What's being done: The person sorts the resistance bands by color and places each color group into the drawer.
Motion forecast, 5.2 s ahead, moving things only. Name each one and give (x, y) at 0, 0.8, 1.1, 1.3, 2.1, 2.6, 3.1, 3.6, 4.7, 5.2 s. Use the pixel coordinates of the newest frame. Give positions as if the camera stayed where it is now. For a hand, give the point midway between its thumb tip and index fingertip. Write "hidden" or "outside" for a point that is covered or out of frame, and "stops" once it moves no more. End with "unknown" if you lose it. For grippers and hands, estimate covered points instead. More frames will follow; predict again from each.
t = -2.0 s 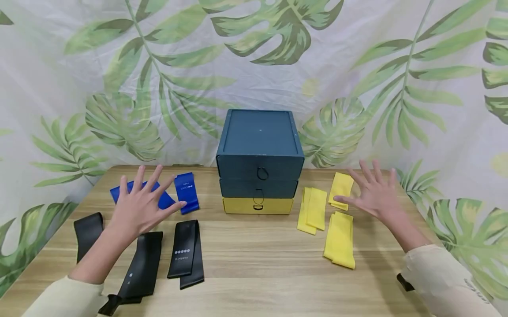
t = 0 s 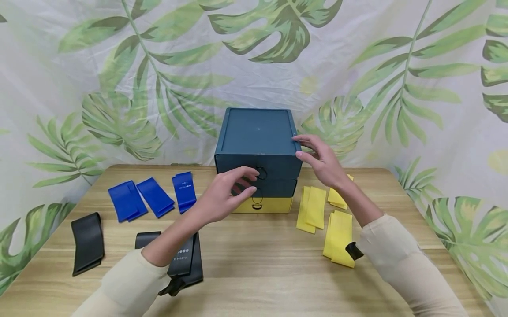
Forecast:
teal top drawer with loop pull: (260, 166) (260, 167) (259, 167) (259, 169) (260, 176) (261, 181) stops
left hand: (249, 182) (253, 182) (254, 182) (254, 184) (254, 202) (253, 211) (221, 212) (201, 211) (179, 224) (182, 220)

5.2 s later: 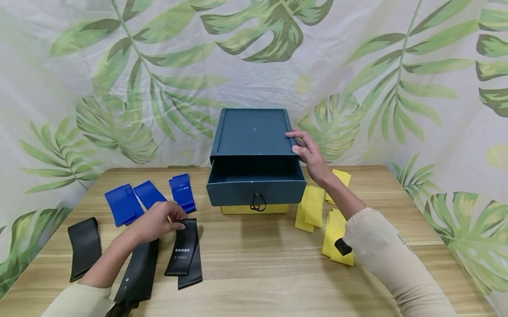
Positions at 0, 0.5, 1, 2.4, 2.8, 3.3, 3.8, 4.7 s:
black resistance band with five dots: (185, 252) (186, 248) (189, 243) (174, 167) (176, 160) (195, 135) (243, 125) (287, 125)
left hand: (179, 222) (183, 217) (184, 215) (153, 148) (147, 137) (167, 108) (225, 96) (270, 102)

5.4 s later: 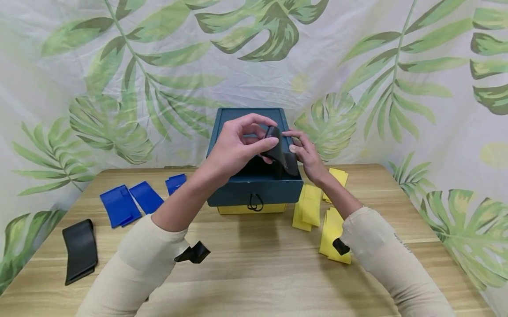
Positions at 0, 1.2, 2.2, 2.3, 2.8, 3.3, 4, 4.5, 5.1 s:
black resistance band with five dots: (283, 152) (247, 171) (249, 179) stops
black resistance band: (138, 280) (138, 280) (138, 280) (138, 280) (138, 280) (138, 280) (136, 278) (151, 272) (183, 258)
left hand: (266, 134) (226, 162) (206, 161) (197, 160) (168, 196) (146, 232) (139, 239) (159, 232) (180, 218)

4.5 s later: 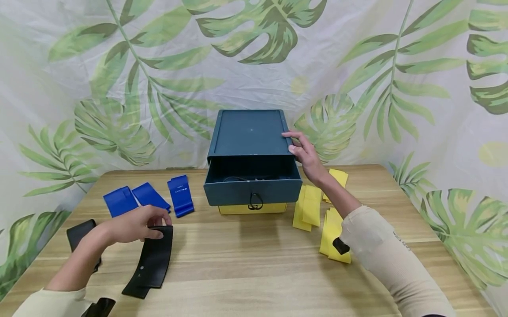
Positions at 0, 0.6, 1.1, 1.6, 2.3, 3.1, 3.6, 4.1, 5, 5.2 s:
black resistance band: (153, 260) (182, 242) (191, 225) (192, 210) (208, 172) (252, 127) (276, 125) (278, 146) (278, 150) (263, 157)
left hand: (161, 231) (181, 217) (183, 203) (173, 191) (177, 151) (227, 111) (257, 110) (265, 133) (257, 135) (251, 140)

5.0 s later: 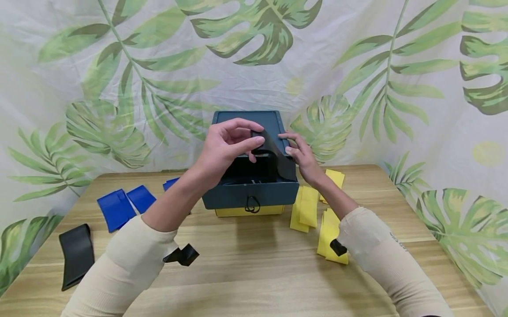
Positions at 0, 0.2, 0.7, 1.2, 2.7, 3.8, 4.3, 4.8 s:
teal top drawer with loop pull: (250, 185) (250, 185) (250, 185) (250, 185) (250, 185) (250, 185) (250, 186) (249, 174)
black resistance band: (275, 152) (259, 159) (241, 169) (232, 175) (234, 177) (234, 177) (234, 177) hidden
left hand: (253, 137) (247, 142) (228, 157) (218, 165) (174, 170) (199, 216) (233, 214) (243, 188)

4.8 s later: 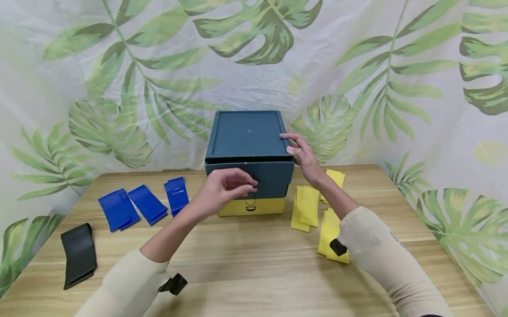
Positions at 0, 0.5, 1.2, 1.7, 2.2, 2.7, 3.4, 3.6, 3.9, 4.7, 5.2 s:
teal middle drawer with loop pull: (254, 195) (254, 195) (251, 198) (251, 208) stops
left hand: (244, 186) (230, 179) (244, 222) (242, 233) (229, 219) (182, 183) (169, 179) (168, 176) (162, 175) (164, 182) (166, 182)

